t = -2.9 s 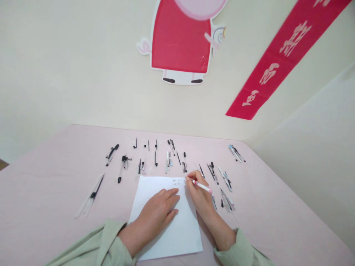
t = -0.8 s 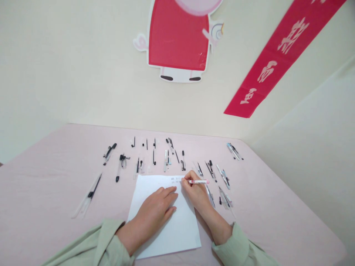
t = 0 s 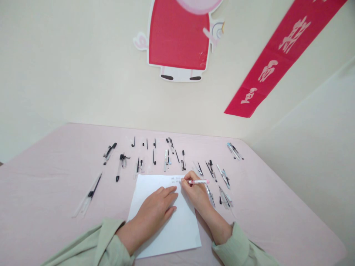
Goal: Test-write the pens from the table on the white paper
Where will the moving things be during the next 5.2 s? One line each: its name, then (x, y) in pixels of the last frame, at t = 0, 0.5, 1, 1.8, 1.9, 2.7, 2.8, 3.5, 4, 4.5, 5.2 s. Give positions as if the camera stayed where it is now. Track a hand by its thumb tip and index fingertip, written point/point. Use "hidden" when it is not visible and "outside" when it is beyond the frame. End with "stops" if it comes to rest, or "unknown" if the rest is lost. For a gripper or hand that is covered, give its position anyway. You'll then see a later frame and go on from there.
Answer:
white and pink pen: (195, 182) (196, 181) (197, 185) (184, 182) (184, 182) (185, 181) (185, 181) (186, 177) (234, 156) (232, 157) (232, 150)
left hand: (172, 206)/(178, 200) (172, 206)/(178, 199) (171, 193)/(173, 185) (170, 191)/(169, 193) (169, 191)/(169, 192) (169, 191)/(170, 192) (169, 191)/(170, 192) (173, 192)/(172, 197) (170, 191)/(170, 198) (172, 190)/(171, 198) (171, 188)/(170, 198)
right hand: (184, 180)/(185, 184) (187, 179)/(188, 183) (178, 185)/(181, 188) (197, 169)/(187, 179) (196, 169)/(188, 179) (204, 166)/(186, 176) (204, 166)/(186, 176) (179, 181)/(174, 182) (233, 160)/(234, 161) (235, 165)/(236, 167) (234, 154)/(236, 156)

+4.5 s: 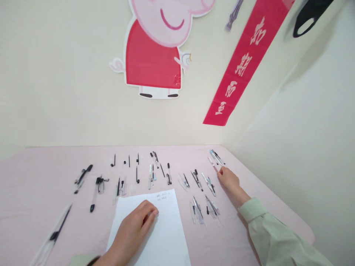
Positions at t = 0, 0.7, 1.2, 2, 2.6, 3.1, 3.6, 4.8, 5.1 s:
white and pink pen: (214, 165) (214, 158) (212, 157) stops
black ink refill: (157, 158) (157, 158) (157, 158) (157, 158) (158, 159) (159, 159) (160, 157) (146, 221) (147, 213)
left hand: (157, 211)/(156, 220) (156, 209)/(156, 220) (156, 209)/(155, 221) (154, 212)/(155, 221) (153, 212)/(155, 221) (153, 212)/(155, 221) (151, 207)/(153, 216) (151, 206)/(145, 217) (147, 212)/(144, 221)
right hand: (218, 172)/(220, 174) (216, 161)/(219, 163) (214, 161)/(216, 162) (159, 158)/(161, 156) unknown

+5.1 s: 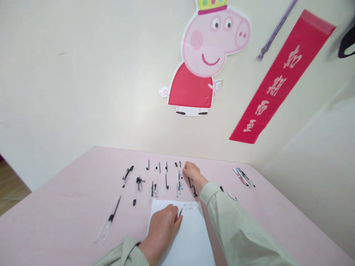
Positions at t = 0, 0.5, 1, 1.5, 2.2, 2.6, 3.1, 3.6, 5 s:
black ink refill: (179, 216) (176, 231) (176, 231) (180, 240) (178, 233) (190, 223) (193, 213) (195, 212) (186, 210)
small silver pen tip: hidden (176, 200) (175, 201) (173, 198) (175, 199) (174, 200) (172, 204) (177, 207) (173, 195)
left hand: (178, 217)/(175, 224) (177, 198)/(176, 209) (177, 199)/(176, 206) (174, 199)/(174, 200) (177, 200)/(176, 201) (178, 200)/(176, 201) (178, 204)/(179, 205) (181, 208)/(181, 209) (180, 199)/(178, 204)
right hand: (184, 169)/(185, 169) (180, 200)/(179, 201) (180, 205)/(176, 202) (181, 232)/(182, 233) (181, 228)/(182, 223) (195, 226)/(187, 222) (194, 215)/(188, 214) (194, 214)/(189, 213) (187, 214)/(187, 218)

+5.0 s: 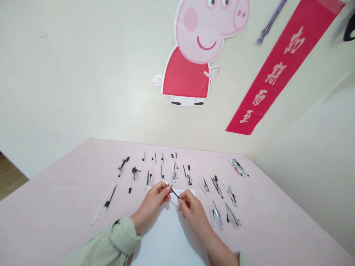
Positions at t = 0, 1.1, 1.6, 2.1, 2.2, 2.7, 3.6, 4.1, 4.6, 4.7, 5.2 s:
black ink refill: (178, 197) (173, 198) (170, 191) (166, 185) (167, 185) (167, 185) (172, 191) (180, 199) (181, 202) (182, 202) (183, 198)
clear pen barrel with black grip: (175, 161) (175, 156) (192, 199) (188, 204) (187, 205) (188, 204) (185, 202) (183, 204) (182, 203) (183, 202) (184, 198)
small silver pen tip: (166, 183) (168, 183) (161, 178) (153, 173) (154, 173) (154, 174) (160, 177) (172, 184) (172, 189) stops
left hand: (173, 187)/(171, 191) (174, 187)/(172, 193) (169, 183)/(167, 187) (162, 177)/(161, 179) (162, 177)/(162, 179) (162, 177)/(160, 181) (167, 181)/(165, 186) (172, 186)/(173, 184) (176, 189)/(176, 191) stops
right hand: (179, 200)/(179, 204) (177, 158)/(176, 158) (195, 202)/(190, 201) (194, 210)/(188, 208) (193, 210)/(187, 209) (192, 210)/(186, 209) (188, 207)/(184, 206) (184, 209)/(183, 208) (184, 209)/(181, 208) (184, 207)/(181, 206) (188, 202)/(188, 205)

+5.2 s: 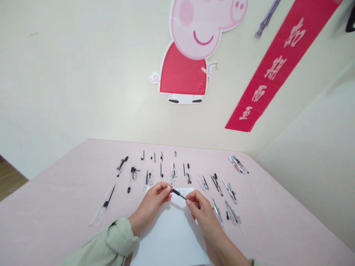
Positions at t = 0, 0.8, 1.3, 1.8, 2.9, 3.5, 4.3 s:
black ink refill: (182, 197) (182, 195) (181, 195) (179, 198) (172, 194) (170, 194) (170, 196)
clear pen barrel with black grip: (183, 197) (182, 195) (181, 195) (179, 198) (182, 204) (179, 204) (170, 197)
small silver pen tip: (170, 187) (169, 186) (168, 185) (167, 186) (160, 183) (157, 182) (160, 178)
left hand: (174, 188)/(173, 189) (171, 187)/(171, 188) (170, 186)/(171, 188) (169, 185)/(172, 186) (169, 184)/(173, 187) (168, 182)/(172, 187) (174, 188)/(176, 197)
right hand: (187, 200)/(187, 203) (188, 199)/(188, 203) (186, 200)/(186, 203) (184, 203)/(184, 210) (179, 208)/(177, 206) (180, 205)/(178, 214) (179, 214)/(181, 222)

